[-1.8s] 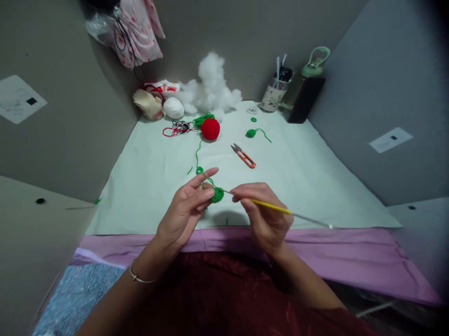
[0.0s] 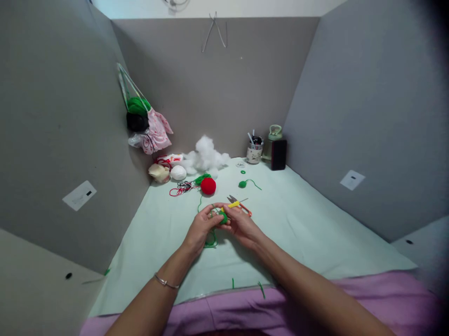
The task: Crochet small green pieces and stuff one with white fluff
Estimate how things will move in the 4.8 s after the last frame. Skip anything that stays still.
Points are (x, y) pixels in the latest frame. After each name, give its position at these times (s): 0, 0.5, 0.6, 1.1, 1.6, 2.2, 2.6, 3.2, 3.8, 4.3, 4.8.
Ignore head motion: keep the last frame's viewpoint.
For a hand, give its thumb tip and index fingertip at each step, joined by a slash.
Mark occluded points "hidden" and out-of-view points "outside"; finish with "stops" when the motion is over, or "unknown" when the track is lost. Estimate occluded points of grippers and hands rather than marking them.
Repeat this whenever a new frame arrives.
yellow-handled crochet hook: (234, 204) (234, 203) (233, 204) (236, 204) (251, 228) (259, 234) (252, 237) (254, 237) (263, 242) stops
green crochet piece with working yarn: (224, 217) (220, 215) (221, 217) (221, 223) (225, 243) (221, 244) (219, 249) (222, 250) (221, 251) (222, 253) (224, 256)
left hand: (227, 214)/(224, 206) (225, 220)/(218, 201) (227, 221)/(218, 201) (218, 219)/(218, 205) (227, 240)/(215, 211) (222, 242)/(214, 216) (217, 244)/(215, 225) (222, 249)/(220, 230) (222, 250)/(220, 239) (222, 251)/(222, 237) (224, 254)/(220, 224)
right hand: (223, 204)/(220, 208) (222, 203)/(221, 206) (223, 204)/(220, 206) (224, 210)/(219, 209) (236, 232)/(227, 236) (240, 237)/(230, 240) (234, 238)/(225, 241) (237, 238)/(229, 241) (245, 241)/(234, 244) stops

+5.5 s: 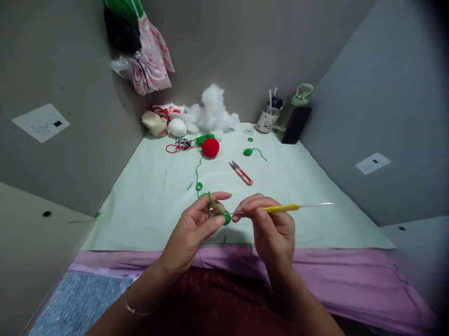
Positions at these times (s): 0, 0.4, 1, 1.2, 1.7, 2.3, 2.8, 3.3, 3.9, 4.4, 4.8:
yellow-handled crochet hook: (278, 209) (277, 209) (277, 209) (277, 211) (273, 217) (268, 201) (277, 234) (280, 223) (278, 243) (259, 262) (271, 227)
green crochet piece with working yarn: (226, 218) (226, 220) (226, 221) (228, 222) (230, 223) (224, 212) (218, 210) (219, 209) (218, 210) (218, 207) (222, 209)
left hand: (227, 215)/(229, 196) (227, 215)/(230, 198) (227, 218)/(231, 197) (228, 219)/(230, 191) (233, 219)/(226, 185) (225, 212)/(219, 187) (219, 214)/(223, 196) (222, 214)/(219, 193) (221, 213)/(222, 195) (218, 210)/(215, 187) (227, 212)/(218, 189)
right hand: (256, 208)/(245, 210) (255, 208)/(244, 211) (254, 210)/(242, 215) (253, 212)/(242, 217) (245, 217)/(234, 216) (252, 201)/(244, 207) (241, 222)/(231, 223) (250, 218)/(238, 219) (241, 225)/(229, 224) (232, 228)/(223, 223) (241, 216)/(231, 217)

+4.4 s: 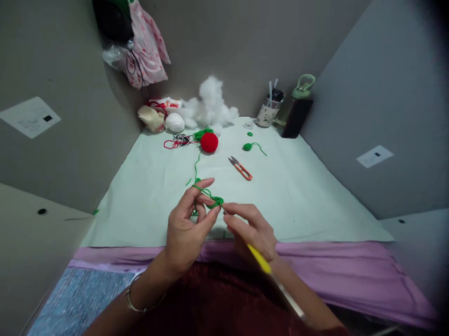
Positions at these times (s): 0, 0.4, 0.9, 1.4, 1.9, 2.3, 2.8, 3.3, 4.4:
yellow-handled crochet hook: (257, 258) (270, 223) (275, 220) (244, 245) (266, 201) (267, 198) (243, 250) (266, 208) (266, 197)
green crochet piece with working yarn: (216, 203) (220, 205) (217, 211) (218, 206) (226, 209) (221, 207) (224, 208) stops
left hand: (216, 205)/(213, 183) (225, 207)/(216, 184) (221, 207)/(222, 185) (225, 207)/(221, 183) (226, 209)/(226, 191) (222, 209)/(222, 193) (224, 210)/(217, 184) (227, 208)/(222, 184) (227, 210)/(223, 187)
right hand: (230, 223)/(221, 218) (239, 211)/(229, 212) (244, 213)/(233, 209) (226, 217)/(220, 208) (242, 200)/(234, 199) (248, 199)/(237, 202) (227, 220)/(216, 214) (240, 206)/(230, 205) (250, 197)/(242, 201)

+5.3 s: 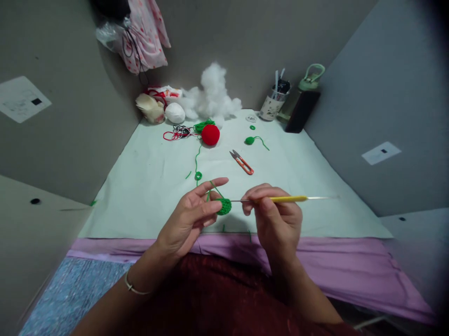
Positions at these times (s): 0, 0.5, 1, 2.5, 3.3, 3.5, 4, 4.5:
yellow-handled crochet hook: (284, 199) (277, 214) (266, 190) (275, 208) (269, 190) (270, 189) (249, 243) (265, 219)
right hand: (261, 197)/(249, 199) (245, 203)/(237, 197) (250, 189)/(241, 193) (246, 202)/(236, 202) (253, 190)/(244, 193) (256, 188)/(246, 195) (232, 210)/(221, 207) (234, 206)/(226, 199)

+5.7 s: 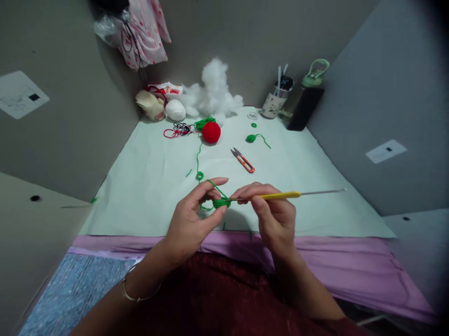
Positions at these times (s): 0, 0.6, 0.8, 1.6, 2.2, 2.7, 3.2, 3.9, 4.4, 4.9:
yellow-handled crochet hook: (279, 195) (276, 218) (276, 195) (273, 207) (283, 202) (285, 206) (251, 241) (269, 185) (282, 196) (274, 187)
green crochet piece with working yarn: (222, 203) (225, 205) (225, 207) (230, 208) (222, 202) (220, 204) (225, 200) (230, 207) (224, 205) (227, 206)
left hand: (225, 205)/(227, 183) (226, 199)/(227, 177) (224, 200)/(227, 178) (236, 210)/(233, 180) (225, 205)/(225, 181) (225, 197)/(228, 178) (229, 199)/(231, 180) (231, 206)/(231, 182) stops
right hand: (252, 197)/(239, 199) (244, 209)/(235, 204) (256, 195)/(246, 198) (246, 202)/(237, 201) (252, 201)/(240, 200) (255, 200)/(244, 197) (231, 213)/(224, 204) (255, 185)/(246, 193) (255, 195)/(244, 198) (258, 189)/(247, 194)

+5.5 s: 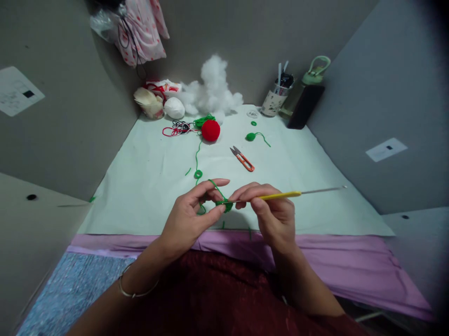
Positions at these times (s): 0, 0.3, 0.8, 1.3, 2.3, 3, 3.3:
yellow-handled crochet hook: (279, 196) (261, 239) (265, 235) (274, 198) (270, 187) (256, 242) (270, 200)
right hand: (251, 199)/(240, 200) (234, 213)/(222, 211) (237, 211)/(226, 207) (247, 198)/(237, 198) (256, 187)/(246, 194) (232, 212)/(222, 207) (247, 195)/(238, 198)

